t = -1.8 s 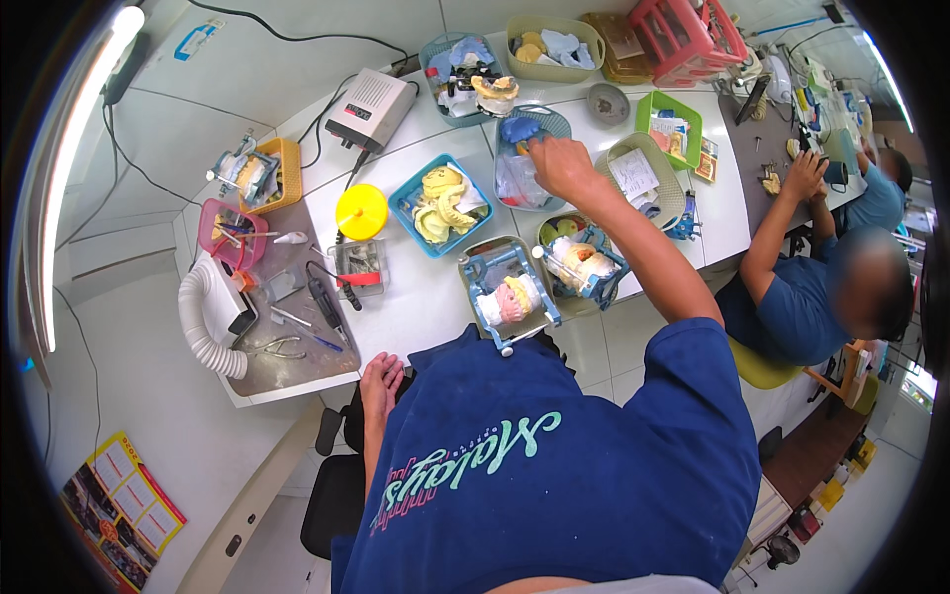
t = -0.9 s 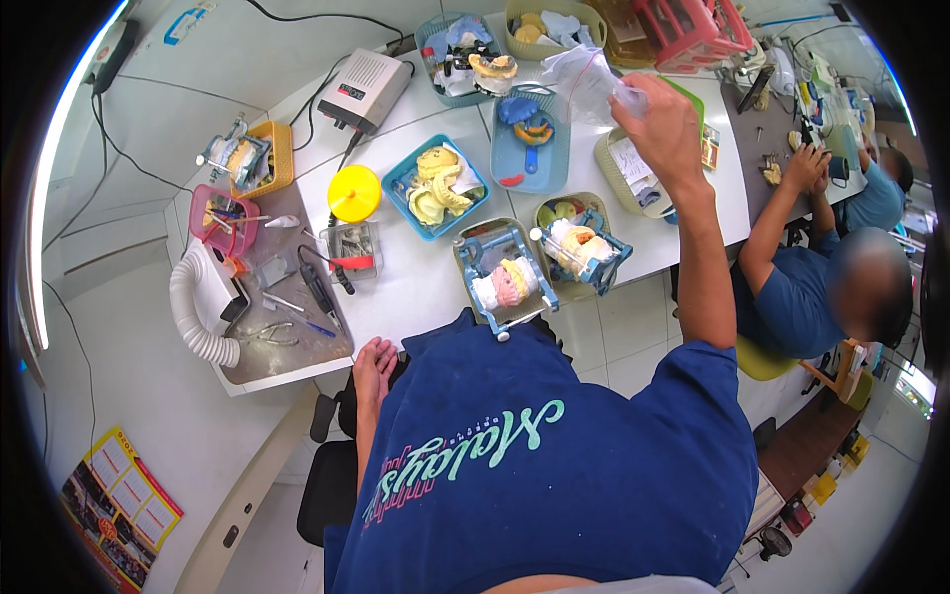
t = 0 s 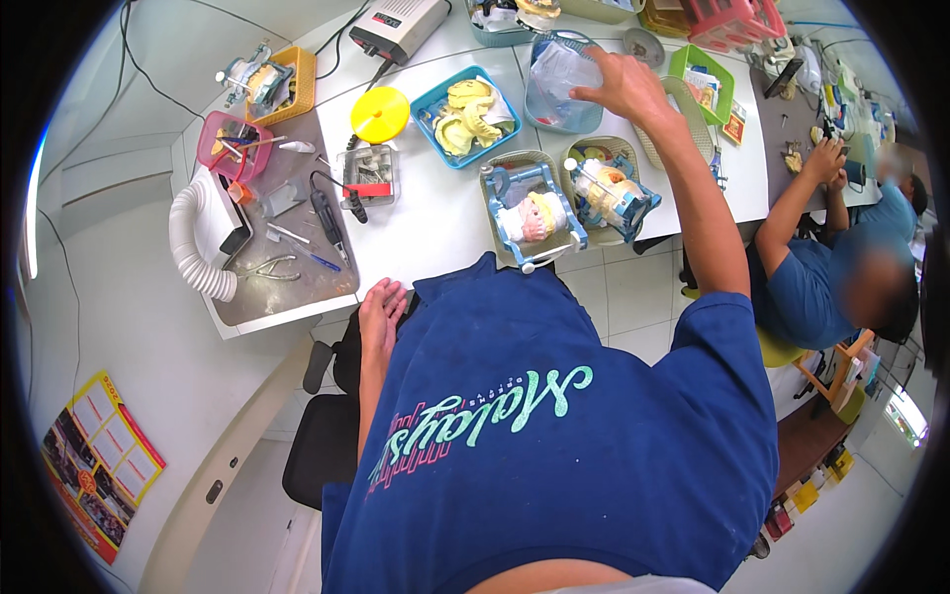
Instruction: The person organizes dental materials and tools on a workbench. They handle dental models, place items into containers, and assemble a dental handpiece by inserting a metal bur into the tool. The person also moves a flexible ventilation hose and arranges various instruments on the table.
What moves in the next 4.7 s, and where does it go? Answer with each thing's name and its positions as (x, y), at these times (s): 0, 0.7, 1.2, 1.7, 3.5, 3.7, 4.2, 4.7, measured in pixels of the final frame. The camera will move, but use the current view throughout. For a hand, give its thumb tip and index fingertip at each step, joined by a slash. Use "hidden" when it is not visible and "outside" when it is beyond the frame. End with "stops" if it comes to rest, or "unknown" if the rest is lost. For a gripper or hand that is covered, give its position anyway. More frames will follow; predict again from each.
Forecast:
clear plastic bag: (561, 77) (555, 75) (566, 97) stops
folded white paper slip: (558, 68) (552, 65) (567, 79) (567, 79) (567, 79) (567, 79) (559, 74) (652, 59)
right hand: (576, 94)/(589, 59) (573, 94)/(571, 74) (594, 67)/(600, 50) (618, 231)/(674, 201) (665, 186)/(669, 171) (640, 125)/(641, 111) (576, 71)/(583, 61) (653, 74)/(644, 72)

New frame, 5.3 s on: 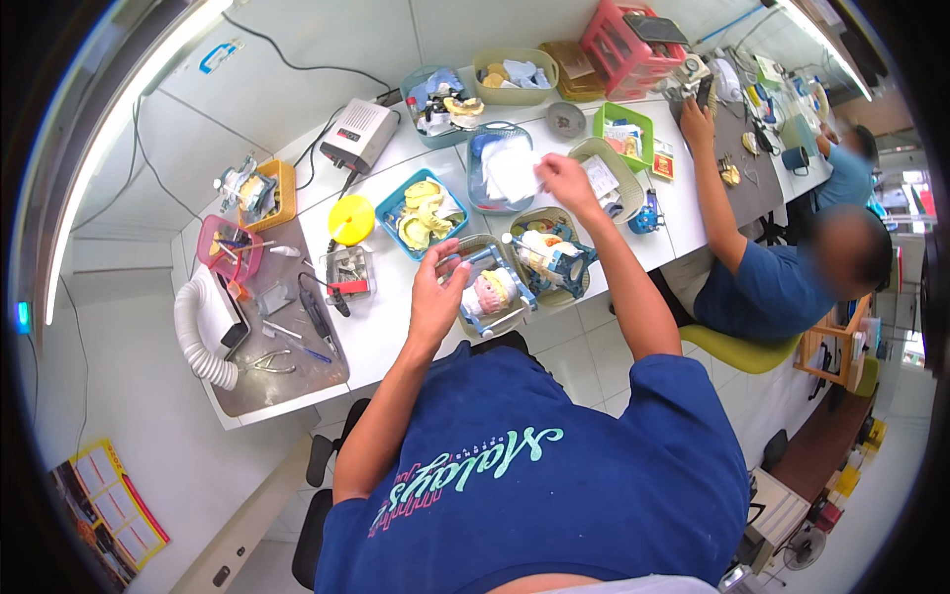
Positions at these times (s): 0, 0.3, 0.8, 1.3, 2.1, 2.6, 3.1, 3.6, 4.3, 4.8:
light blue plastic basket: (500, 169) (500, 169) (514, 159) (624, 144) (665, 128) (676, 138) (623, 130) (613, 128) stops
folded white paper slip: (509, 169) (494, 173) (518, 161) (637, 149) (674, 132) (684, 141) (631, 133) (621, 123) stops
left hand: (468, 265)/(457, 242) (452, 275)/(445, 256) (445, 279)/(446, 263) (475, 224)/(476, 209) (466, 214)/(470, 204) (431, 245)/(436, 235) (428, 257)/(432, 246) (412, 273)/(415, 263) (419, 300)/(419, 286) (361, 384)/(362, 375)
right hand: (533, 171)/(535, 171) (513, 184)/(531, 172) (545, 172)/(547, 181) (651, 159)/(654, 162) (687, 139)/(689, 135) (697, 145)/(701, 143) (643, 136)/(647, 134) (660, 138)/(665, 130) (611, 196)/(612, 181) (535, 99)/(544, 89)

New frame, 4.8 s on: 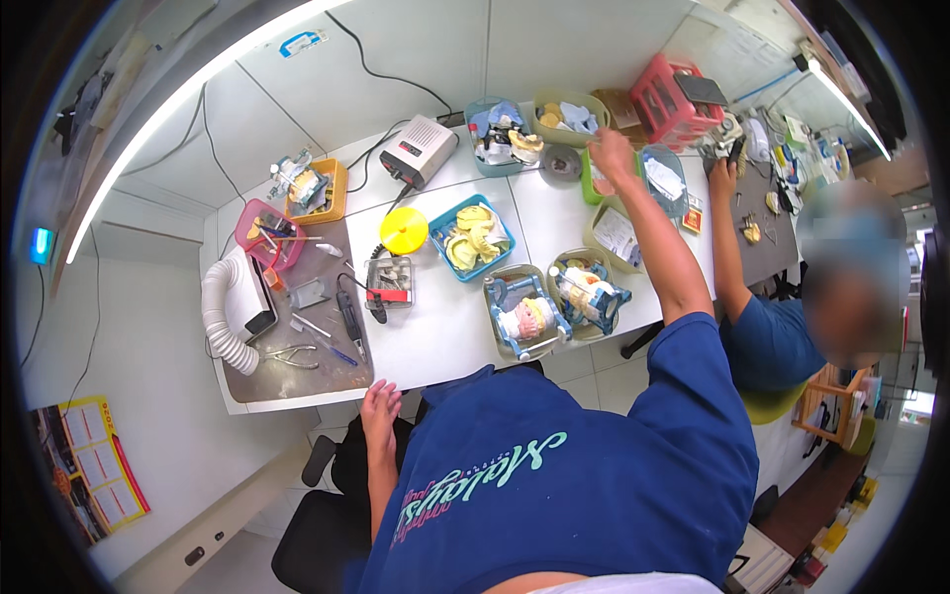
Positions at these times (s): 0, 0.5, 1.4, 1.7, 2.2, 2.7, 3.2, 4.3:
beige basket of dental models: (570, 119) (568, 120) (583, 181) (552, 206) (547, 210) stops
pale blue dental model: (576, 116) (576, 116) (584, 171) (551, 196) (546, 201) (542, 199) (556, 183) (545, 190)
yellow plaster dental model: (549, 119) (549, 119) (576, 208) (547, 230) stops
left hand: (383, 390)/(384, 381) (397, 413)/(397, 407) (388, 407)/(391, 403) (384, 409)/(387, 405) (388, 416)/(392, 410) stops
right hand: (587, 143)/(597, 135) (603, 126)/(609, 128) (622, 153)/(623, 153) (587, 176)/(588, 175) (580, 182)/(579, 169) (551, 211)/(541, 186) (564, 186)/(562, 170) (567, 195)/(567, 186)

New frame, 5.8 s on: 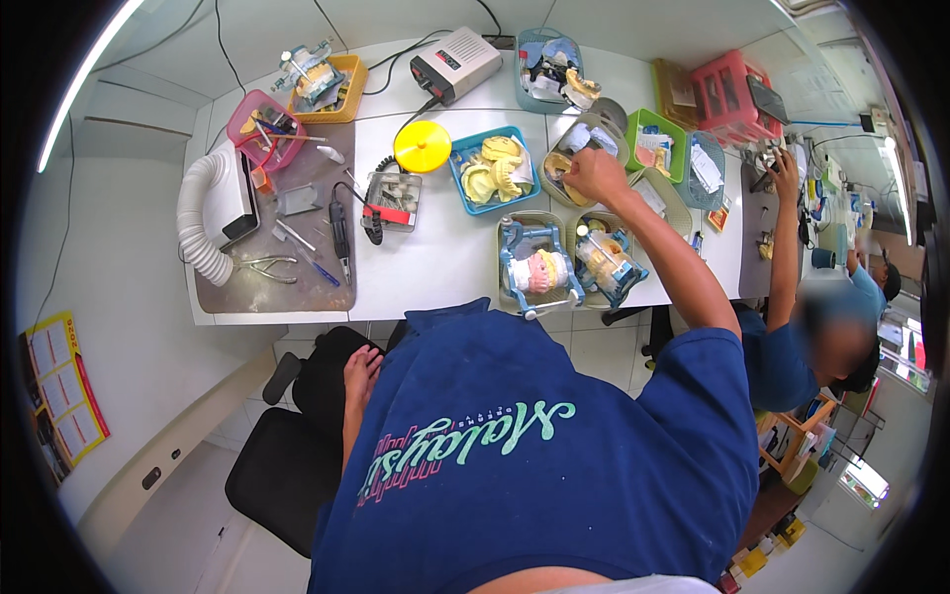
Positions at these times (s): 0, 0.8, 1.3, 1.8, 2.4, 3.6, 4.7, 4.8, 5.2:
yellow plaster dental model: (574, 187) (582, 165) (557, 171) stops
black office chair: (294, 443) (294, 443) (294, 443) (294, 443) (294, 443) (294, 443) (283, 462) (280, 461) (232, 448)
left hand: (363, 351)/(368, 345) (363, 356)/(366, 349) (374, 377)/(378, 374) (378, 372)/(381, 369) (377, 374)/(381, 371) (376, 367)/(379, 366) (387, 364)/(388, 363) (381, 361)/(376, 361) (312, 349)/(294, 344)
right hand: (566, 177)/(579, 176) (584, 165)/(594, 167) (559, 173)/(566, 174) (580, 168)/(586, 174) (584, 165)/(586, 166) (610, 166)/(596, 156) (608, 166)/(608, 162) (612, 163)/(609, 160) (471, 297)/(469, 267)

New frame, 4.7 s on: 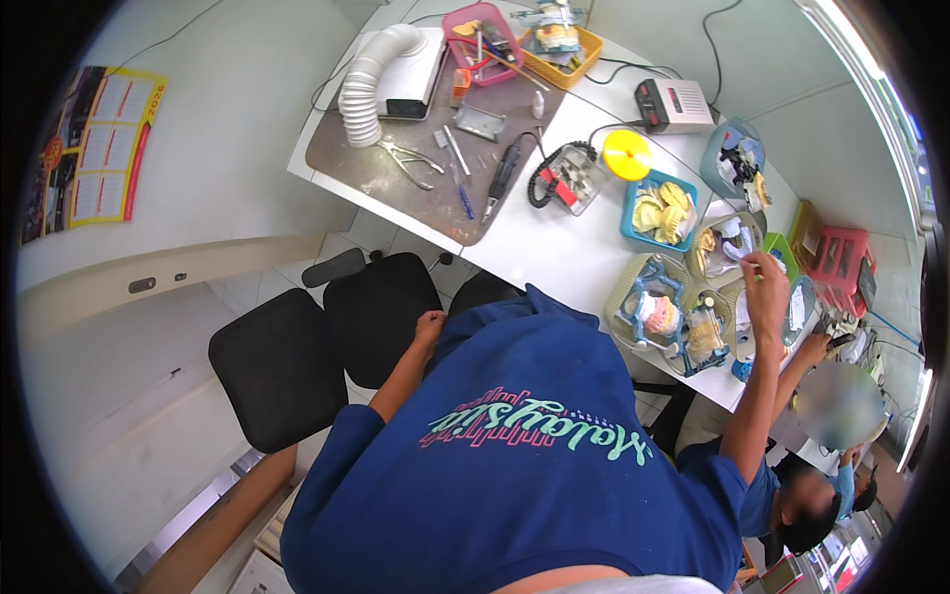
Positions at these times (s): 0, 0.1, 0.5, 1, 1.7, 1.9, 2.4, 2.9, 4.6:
black office chair: (321, 349) (316, 347) (276, 316) (344, 280) (337, 282) (327, 278) (318, 273) (332, 274) (309, 257)
left hand: (443, 313)/(443, 312) (438, 307)/(432, 304) (379, 258)/(363, 244) (377, 263)/(369, 254) (374, 284)/(372, 254) (371, 282)/(369, 255) (359, 280)/(355, 260) (353, 275)/(349, 252) (376, 99)/(364, 65)
right hand: (747, 263)/(748, 261) (761, 266)/(760, 262) (637, 302)/(650, 278) (594, 332)/(587, 329) (579, 330)/(592, 331) (538, 384)/(524, 385) (454, 408)/(467, 418) (453, 396)/(462, 400) (474, 290)/(490, 276)

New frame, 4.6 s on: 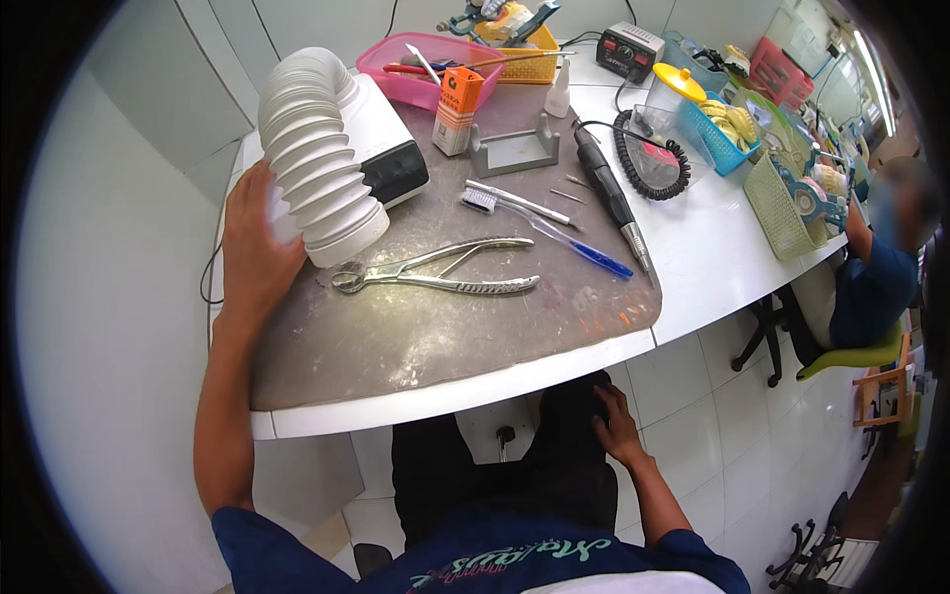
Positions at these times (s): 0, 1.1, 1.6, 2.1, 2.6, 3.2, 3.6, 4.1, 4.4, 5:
white dust extractor with flexible hose: (335, 150) (316, 128) (316, 139) stops
small white glue bottle: (558, 92) (558, 92) (547, 114) (571, 92) (605, 124) (639, 88) (574, 45) (547, 46) hidden hidden
orange and white glue box: (456, 110) (456, 110) (456, 110) (456, 110) (500, 92) (557, 74) (547, 80) (548, 75) (547, 73) (646, 29)
left hand: (310, 221)/(269, 160) (297, 200)/(251, 152) (279, 216)/(243, 162) (471, 172)/(495, 120) (521, 129)/(507, 111) (558, 97)/(543, 57) (561, 100)/(543, 65) (565, 92)/(543, 62) (564, 92)/(539, 60) (388, 337)/(375, 326)
right hand: (595, 420)/(600, 388) (666, 96)/(657, 87) (566, 129)/(543, 104) (577, 93)/(565, 88) (614, 120)/(596, 109) (649, 84)/(666, 50) (583, 51)/outside (572, 62)/(566, 36) (564, 90)/(575, 75) (666, 19)/(672, 19)

